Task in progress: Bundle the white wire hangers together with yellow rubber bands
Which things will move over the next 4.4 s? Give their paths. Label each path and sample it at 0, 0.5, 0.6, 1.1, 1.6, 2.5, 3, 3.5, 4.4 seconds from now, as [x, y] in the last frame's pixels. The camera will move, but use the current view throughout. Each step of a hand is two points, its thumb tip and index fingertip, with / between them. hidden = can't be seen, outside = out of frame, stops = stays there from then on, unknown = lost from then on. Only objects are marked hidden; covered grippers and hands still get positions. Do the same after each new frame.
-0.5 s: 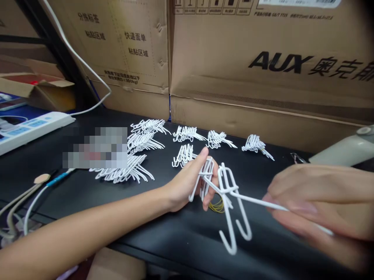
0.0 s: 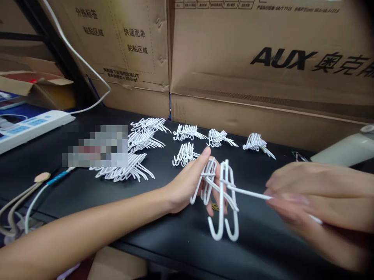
bunch of white wire hangers: [206, 180] [205, 181] [203, 181] [205, 186] [208, 190] [196, 157] [185, 149] [197, 163] [202, 169]
white wire hanger: hidden [225, 189] [219, 187] [214, 185] [218, 184] hidden hidden hidden hidden
left hand: [212, 148]/[223, 178] [209, 149]/[221, 181] [213, 151]/[226, 181] [212, 151]/[229, 182] [215, 152]/[236, 189] [197, 134]/[207, 153] [180, 128]/[193, 141] [194, 141]/[208, 155] [208, 145]/[210, 158]

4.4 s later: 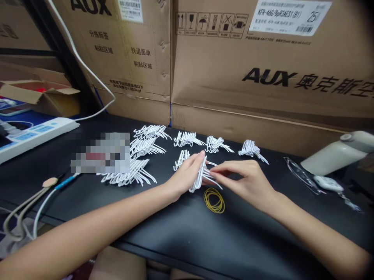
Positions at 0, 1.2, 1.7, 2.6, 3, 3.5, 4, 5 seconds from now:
bunch of white wire hangers: [202, 173] [203, 184] [204, 189] [191, 155] [191, 157] [197, 169] [200, 175] [200, 181]
white wire hanger: hidden hidden hidden hidden [205, 162] [223, 168] [211, 173] [205, 178]
left hand: [207, 152]/[208, 163] [217, 166]/[217, 174] [219, 172]/[218, 185] [194, 135]/[196, 149] [192, 134]/[194, 149] [202, 146]/[202, 161] [207, 153]/[206, 167] [209, 157]/[211, 169]
right hand: [215, 174]/[210, 176] [208, 183]/[208, 185] [208, 188]/[208, 195] [221, 166]/[217, 165] [217, 163]/[217, 167] [242, 164]/[243, 171] [229, 174]/[228, 182] [219, 182]/[218, 185]

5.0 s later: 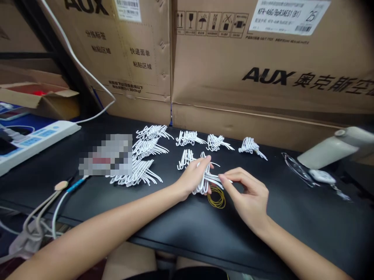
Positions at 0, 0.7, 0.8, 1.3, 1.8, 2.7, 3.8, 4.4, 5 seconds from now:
bunch of white wire hangers: [203, 179] [205, 181] [207, 181] [215, 193] [214, 192] [210, 186] [203, 170] [206, 173] [208, 178]
white wire hanger: hidden hidden hidden [203, 159] [203, 159] [203, 159] [239, 153] [243, 166] [222, 175]
left hand: [211, 156]/[213, 168] [217, 161]/[216, 171] [216, 161]/[219, 170] [225, 170]/[234, 173] [225, 170]/[230, 178] [226, 168]/[223, 177] [209, 152]/[209, 160] [212, 154]/[213, 163] [217, 160]/[217, 168]
right hand: [222, 180]/[221, 183] [218, 189]/[214, 187] [220, 189]/[216, 188] [231, 195]/[227, 198] [229, 197]/[224, 199] [224, 193]/[218, 192] [254, 162]/[252, 161] [262, 172]/[263, 172] [241, 181]/[239, 181]

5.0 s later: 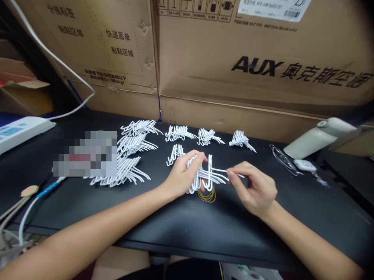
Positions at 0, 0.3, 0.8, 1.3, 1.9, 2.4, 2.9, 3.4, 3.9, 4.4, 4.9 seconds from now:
bunch of white wire hangers: [198, 174] [197, 175] [199, 178] [199, 177] [200, 181] [202, 179] [199, 192] [198, 179] [193, 164] [193, 167] [195, 168]
white wire hanger: hidden hidden hidden hidden hidden hidden hidden [215, 157] [227, 154] [213, 165] [203, 166]
left hand: [205, 155]/[207, 163] [207, 156]/[209, 164] [208, 156]/[211, 165] [208, 158]/[211, 165] [213, 166]/[212, 173] [212, 163]/[212, 169] [215, 180]/[218, 188] [208, 161]/[209, 167] [197, 147]/[199, 151] [202, 152]/[204, 155] [201, 151]/[203, 155]
right hand: [230, 175]/[227, 176] [225, 177]/[222, 176] [225, 182]/[215, 174] [218, 185]/[210, 178] [214, 186]/[207, 184] [237, 152]/[224, 155] [191, 155]/[190, 156] [225, 155]/[225, 155] [246, 153]/[247, 152] [232, 165]/[232, 165] [224, 174]/[220, 168]

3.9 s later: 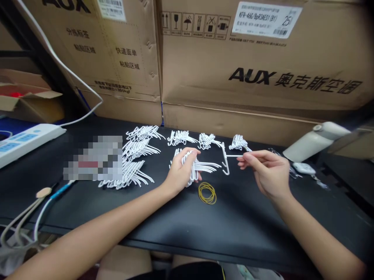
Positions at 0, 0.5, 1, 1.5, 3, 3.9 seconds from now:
bunch of white wire hangers: [194, 167] [194, 169] [196, 171] [200, 177] [200, 178] [204, 192]
white wire hanger: [226, 157] [213, 168] [204, 169] [210, 175] hidden hidden
left hand: [198, 151]/[200, 155] [203, 156]/[204, 158] [202, 155]/[204, 158] [209, 159]/[210, 165] [209, 159]/[211, 168] [216, 174]/[220, 185]
right hand: [244, 157]/[245, 155] [230, 167]/[231, 168] [224, 176]/[219, 170] [231, 180]/[228, 174] [222, 183]/[215, 176] [193, 161]/[193, 162]

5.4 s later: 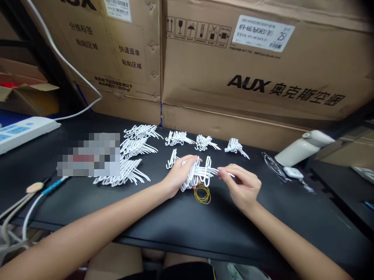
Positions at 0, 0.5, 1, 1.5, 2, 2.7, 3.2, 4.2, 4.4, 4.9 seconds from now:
bunch of white wire hangers: [192, 174] [195, 177] [195, 176] [197, 177] [188, 168] [189, 169] [186, 166] [194, 171] [194, 172] [201, 192]
white wire hanger: [209, 170] [205, 173] [205, 173] [206, 172] [194, 163] [203, 162] [211, 157] [201, 165] hidden hidden
left hand: [198, 158]/[203, 161] [202, 159]/[205, 166] [202, 159]/[205, 167] [202, 159]/[205, 165] [193, 152]/[196, 156] [193, 151]/[195, 156] [191, 150]/[191, 152] [202, 157]/[200, 153] [203, 156]/[202, 155] [215, 182]/[215, 182]
right hand: [221, 173]/[218, 174] [222, 169]/[214, 167] [224, 173]/[218, 172] [226, 164]/[219, 169] [222, 160]/[221, 160] [222, 162]/[219, 162] [228, 159]/[225, 158] [219, 170]/[215, 170] [218, 170]/[214, 171] [205, 163]/[203, 162]

